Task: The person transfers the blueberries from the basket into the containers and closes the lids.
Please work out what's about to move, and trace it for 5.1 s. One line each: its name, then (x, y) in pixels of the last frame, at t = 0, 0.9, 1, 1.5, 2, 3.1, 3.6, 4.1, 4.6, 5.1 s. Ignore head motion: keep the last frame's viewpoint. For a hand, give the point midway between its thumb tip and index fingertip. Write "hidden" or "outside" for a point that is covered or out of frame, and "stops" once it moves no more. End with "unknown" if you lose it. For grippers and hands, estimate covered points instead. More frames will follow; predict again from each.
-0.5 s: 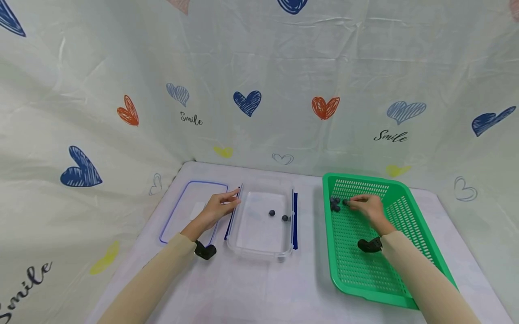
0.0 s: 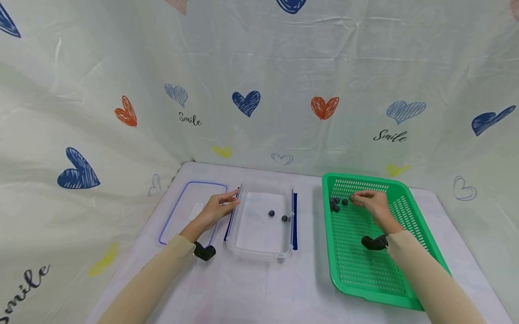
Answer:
dark blueberry: (351, 198) (347, 188) (345, 187) (332, 184) (320, 181) (294, 188) (288, 191) (252, 192) stops
right hand: (352, 196) (347, 186) (345, 185) (332, 183) (321, 181) (294, 187) (288, 192) (286, 193) (290, 191) (304, 187)

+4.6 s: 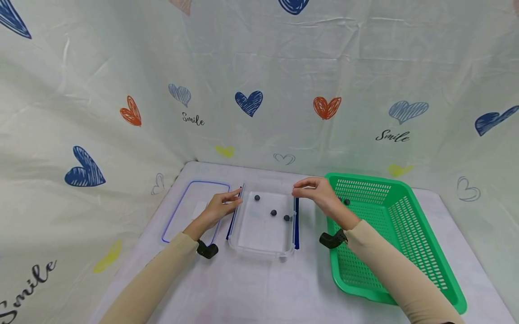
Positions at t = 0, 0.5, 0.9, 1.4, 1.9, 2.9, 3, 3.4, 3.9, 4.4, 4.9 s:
right hand: (292, 190) (305, 186) (325, 182) (339, 184) (347, 188) (349, 198) (348, 199) (347, 200) (346, 201) (347, 200) (348, 195)

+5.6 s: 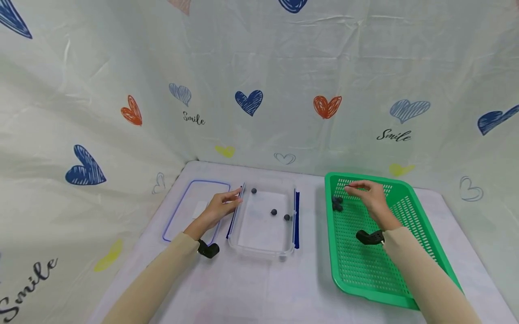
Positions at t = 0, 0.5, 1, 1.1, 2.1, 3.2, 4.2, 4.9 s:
dark blueberry: (346, 189) (343, 187) (330, 187) (327, 187) (304, 191) (286, 196) (284, 200) (264, 211)
right hand: (347, 187) (343, 186) (330, 186) (328, 187) (304, 192) (285, 198) stops

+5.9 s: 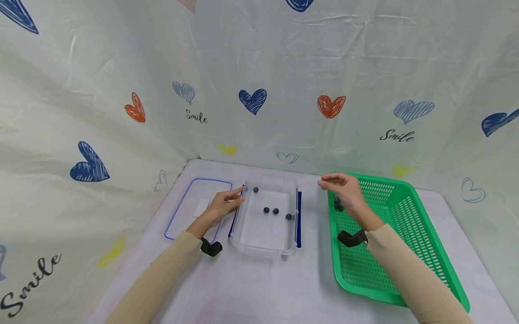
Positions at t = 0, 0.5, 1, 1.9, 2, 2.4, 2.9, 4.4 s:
right hand: (319, 181) (335, 182) (344, 188) (346, 198) (345, 200) (343, 205) stops

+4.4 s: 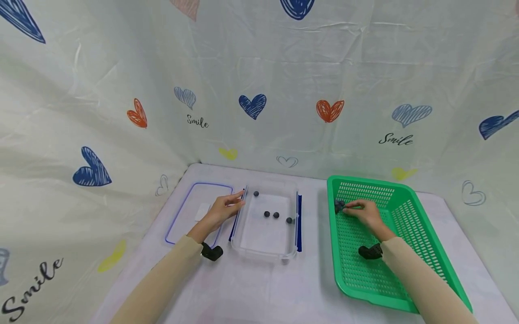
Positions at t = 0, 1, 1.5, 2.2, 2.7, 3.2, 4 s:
dark blueberry: (344, 210) (345, 201) (344, 196) (328, 191) (315, 192) (301, 195) (287, 206)
right hand: (345, 209) (346, 199) (345, 194) (328, 193) (315, 193) (300, 196) (286, 207)

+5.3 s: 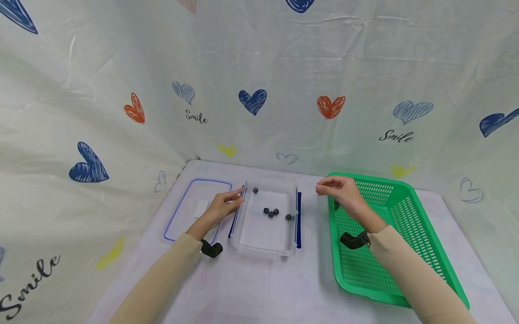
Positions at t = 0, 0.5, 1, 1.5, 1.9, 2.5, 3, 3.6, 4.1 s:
right hand: (316, 188) (331, 186) (340, 189) (343, 195) (341, 201) (338, 206) (336, 208) (337, 207) (343, 199)

